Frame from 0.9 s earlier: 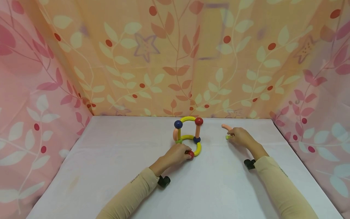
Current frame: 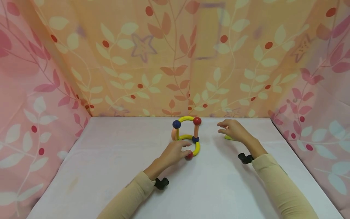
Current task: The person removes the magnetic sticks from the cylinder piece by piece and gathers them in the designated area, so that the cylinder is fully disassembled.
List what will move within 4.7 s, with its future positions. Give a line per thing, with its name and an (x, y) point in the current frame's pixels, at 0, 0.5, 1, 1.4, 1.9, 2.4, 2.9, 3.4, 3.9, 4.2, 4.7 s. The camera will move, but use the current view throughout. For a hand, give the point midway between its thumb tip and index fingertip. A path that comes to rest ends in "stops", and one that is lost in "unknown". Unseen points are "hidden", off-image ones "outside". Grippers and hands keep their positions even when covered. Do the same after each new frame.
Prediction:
peach curved stick: (173, 134) (173, 134) (173, 134) (173, 134) (173, 132) (171, 133) (170, 134) (156, 131) (133, 131) (123, 134) (120, 138)
left hand: (191, 150) (176, 131) (171, 130) (174, 133) (173, 134) (173, 133) (170, 134) (156, 129) (133, 128) (122, 132) (118, 138)
right hand: (218, 129) (206, 120) (184, 121) (175, 125) stops

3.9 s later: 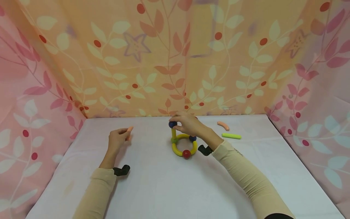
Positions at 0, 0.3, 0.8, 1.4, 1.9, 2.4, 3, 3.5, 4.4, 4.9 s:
peach curved stick: (129, 132) (118, 135) (116, 140) (114, 141) stops
left hand: (129, 129) (118, 133) (114, 139) (111, 140) (118, 130) (144, 124) (171, 121) (175, 122) stops
right hand: (171, 126) (171, 126) (170, 127) (171, 126) (178, 119) (183, 115) (178, 119) stops

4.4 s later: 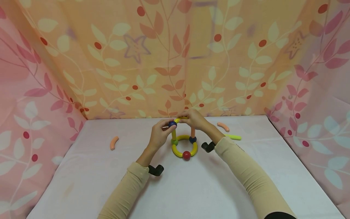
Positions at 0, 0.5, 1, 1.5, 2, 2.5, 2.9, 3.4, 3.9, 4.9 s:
yellow curved stick: (181, 119) (182, 118) (181, 121) (182, 125) (186, 123) (185, 125) (185, 125) (185, 125) (185, 125) (186, 130)
left hand: (175, 123) (175, 123) (174, 123) (172, 121) (173, 121) (173, 121) (173, 121) (171, 122) (174, 124) (187, 130)
right hand: (177, 121) (178, 121) (178, 121) (184, 121) (192, 121) (192, 121) (191, 121) (191, 121) stops

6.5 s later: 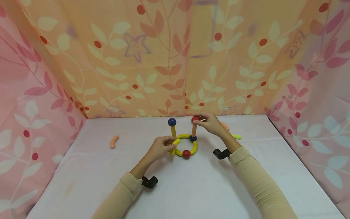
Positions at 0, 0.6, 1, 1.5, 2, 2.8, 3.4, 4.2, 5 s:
yellow curved stick: (175, 144) (146, 140) (135, 136) (129, 138) (128, 138) stops
left hand: (176, 144) (147, 138) (134, 135) (128, 136) (127, 137) (127, 136) (130, 129) (154, 128) (168, 128)
right hand: (192, 120) (192, 119) (192, 119) (193, 119) (193, 118) (192, 119) (193, 118) (193, 117) (186, 112)

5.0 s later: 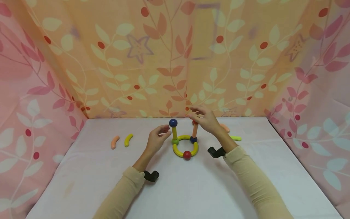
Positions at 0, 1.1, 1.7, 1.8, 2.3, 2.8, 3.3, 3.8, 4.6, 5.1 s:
blue ball: (173, 123) (173, 123) (174, 123) (174, 123) (174, 123) (174, 122) (175, 119) (191, 108) (206, 112) (205, 118)
right hand: (188, 112) (170, 123) (170, 122) (170, 122) (171, 122) (171, 122) (171, 119) (188, 107) (203, 112) (202, 118)

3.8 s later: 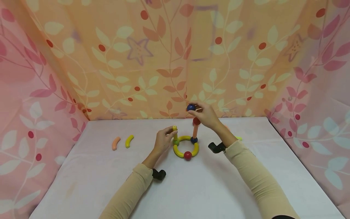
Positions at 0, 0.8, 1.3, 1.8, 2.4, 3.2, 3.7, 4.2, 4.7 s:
blue ball: (191, 108) (206, 113) (205, 118) (203, 120) (202, 121) stops
left hand: (176, 130) (176, 129) (176, 129) (176, 130) (176, 129) (176, 129) (177, 130) (176, 132) (176, 138)
right hand: (188, 108) (203, 112) (202, 119) (200, 122) (200, 120) (204, 110) (191, 117) (178, 125) (174, 130)

